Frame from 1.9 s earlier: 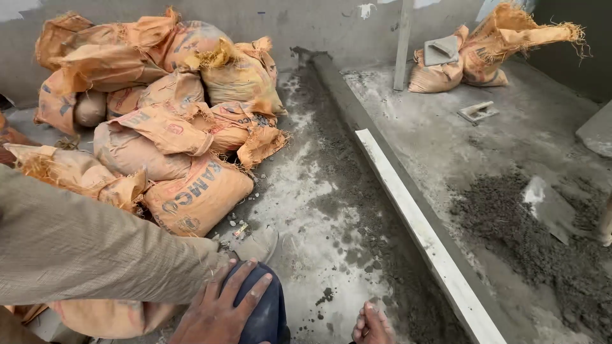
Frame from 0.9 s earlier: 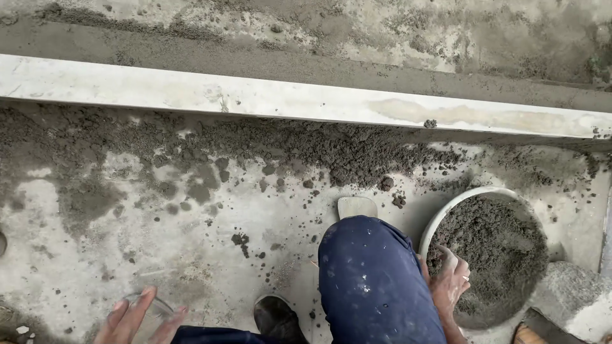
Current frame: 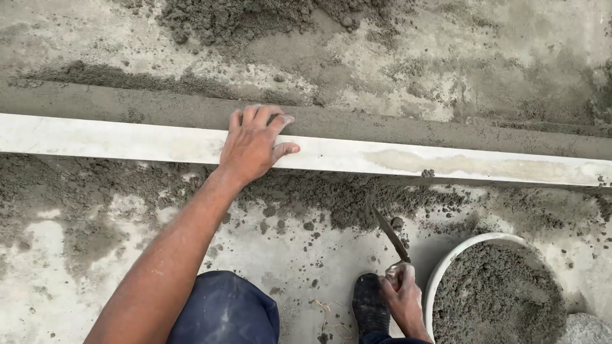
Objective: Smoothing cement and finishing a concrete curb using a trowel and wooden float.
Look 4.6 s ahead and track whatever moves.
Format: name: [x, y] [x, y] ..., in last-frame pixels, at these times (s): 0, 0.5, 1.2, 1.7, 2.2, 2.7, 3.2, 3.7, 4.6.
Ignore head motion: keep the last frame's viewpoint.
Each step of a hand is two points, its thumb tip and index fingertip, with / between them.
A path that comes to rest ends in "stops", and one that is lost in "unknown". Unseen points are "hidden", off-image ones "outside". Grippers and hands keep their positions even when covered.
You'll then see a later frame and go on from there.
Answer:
steel trowel with orange handle: [394, 239] [381, 251] [361, 230] [376, 202] [398, 198] [401, 197] [424, 206] [341, 207] [362, 192]
left hand: [298, 150]/[287, 123] [298, 159]/[290, 147] [290, 152]/[280, 139] [292, 153]/[280, 140] [293, 154]/[284, 141] stops
right hand: [382, 273]/[388, 273] [377, 287]/[397, 296] [367, 255]/[382, 257] [381, 225]/[397, 229] [398, 229]/[416, 237] [404, 222]/[418, 224] [428, 233]/[439, 239] [343, 230]/[356, 226] [355, 230]/[370, 231]

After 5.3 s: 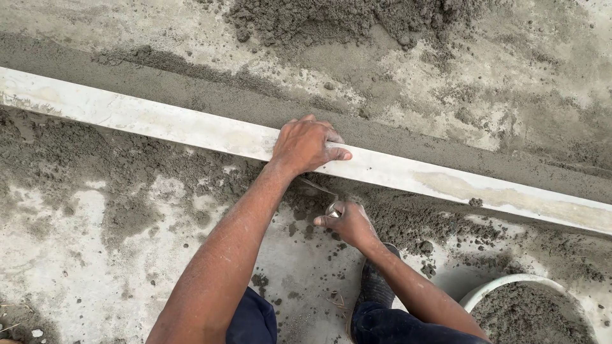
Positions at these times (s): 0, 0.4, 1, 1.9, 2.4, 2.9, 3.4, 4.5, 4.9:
steel trowel with orange handle: [322, 192] [349, 196] [341, 216] [377, 219] [423, 228] [386, 217] [374, 219] [388, 244] [460, 255]
left hand: [347, 162]/[338, 145] [348, 161]/[338, 146] [346, 163]/[335, 147] [343, 168]/[335, 153] [346, 167]/[337, 152] [346, 166]/[336, 151] [344, 157]/[338, 146] [242, 152]/[243, 137] [237, 147]/[240, 137]
right hand: [317, 225]/[329, 226] [349, 236]/[364, 240] [350, 248]/[359, 244] [385, 254]/[398, 255] [436, 264]/[446, 269] [393, 247]/[405, 245] [386, 252]/[398, 257] [381, 279]/[389, 284] [423, 255]/[421, 256]

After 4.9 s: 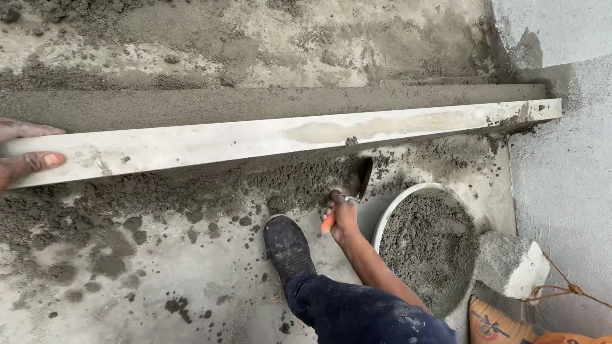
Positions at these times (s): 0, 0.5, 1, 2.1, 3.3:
steel trowel with orange handle: [361, 183] [255, 207] [222, 249] [167, 183] [216, 194]
left hand: [64, 159]/[66, 145] [65, 168]/[56, 150] [65, 163]/[63, 144] [53, 163]/[48, 146] [59, 166]/[46, 148]
right hand: [333, 197]/[331, 198] [216, 236]/[214, 238] [254, 263]/[255, 252] [196, 219]/[215, 228] [242, 221]/[254, 222]

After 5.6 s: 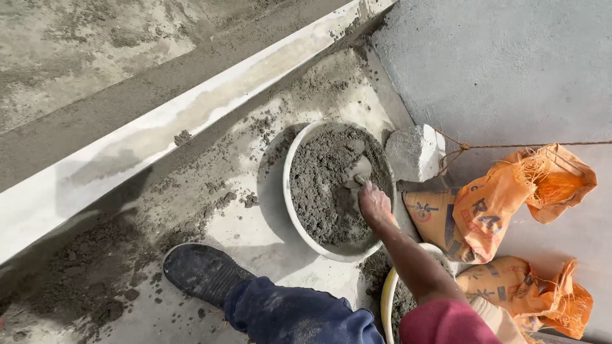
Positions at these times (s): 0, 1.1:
steel trowel with orange handle: [359, 175] [307, 215]
round pale green mortar basin: [339, 190] [317, 177]
left hand: [86, 319]/[81, 298] [267, 221]/[244, 189]
right hand: [371, 190]/[371, 194] [306, 220]/[310, 212]

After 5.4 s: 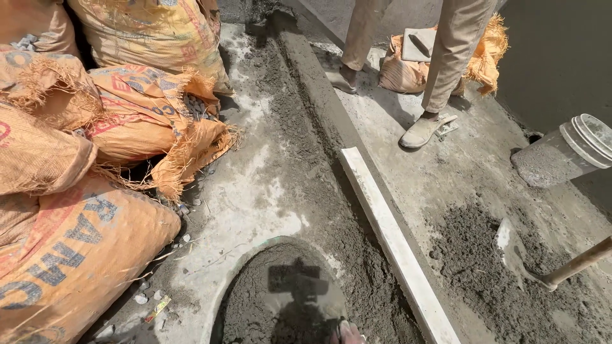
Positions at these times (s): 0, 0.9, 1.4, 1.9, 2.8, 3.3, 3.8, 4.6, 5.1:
steel trowel with orange handle: hidden hidden [313, 275] [303, 330] [310, 254] [314, 217] [299, 292] [262, 273] [289, 301]
round pale green mortar basin: hidden [225, 303] [225, 303] [266, 314] hidden hidden [252, 314] [258, 312] [256, 307]

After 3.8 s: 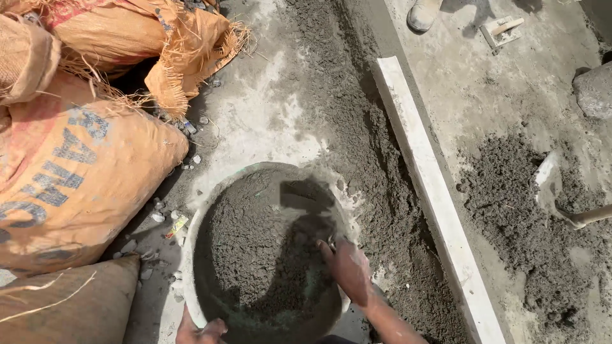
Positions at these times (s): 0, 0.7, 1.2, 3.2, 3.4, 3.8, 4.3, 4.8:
steel trowel with orange handle: [318, 232] [279, 210] [307, 239] [289, 225] [303, 204] [256, 259] [315, 234] [301, 208]
round pale green mortar basin: [270, 255] [277, 257] [274, 255] hidden [252, 261] [258, 262] [265, 265] [262, 261]
left hand: [215, 323]/[198, 286] [221, 307]/[193, 274] [228, 303]/[205, 266] unknown
right hand: [323, 246]/[333, 254] [306, 238]/[313, 230] [320, 268]/[323, 262] [301, 258]/[308, 258] [314, 240]/[322, 240] [297, 267]/[303, 257] [333, 252]/[341, 250] [315, 241]/[323, 246]

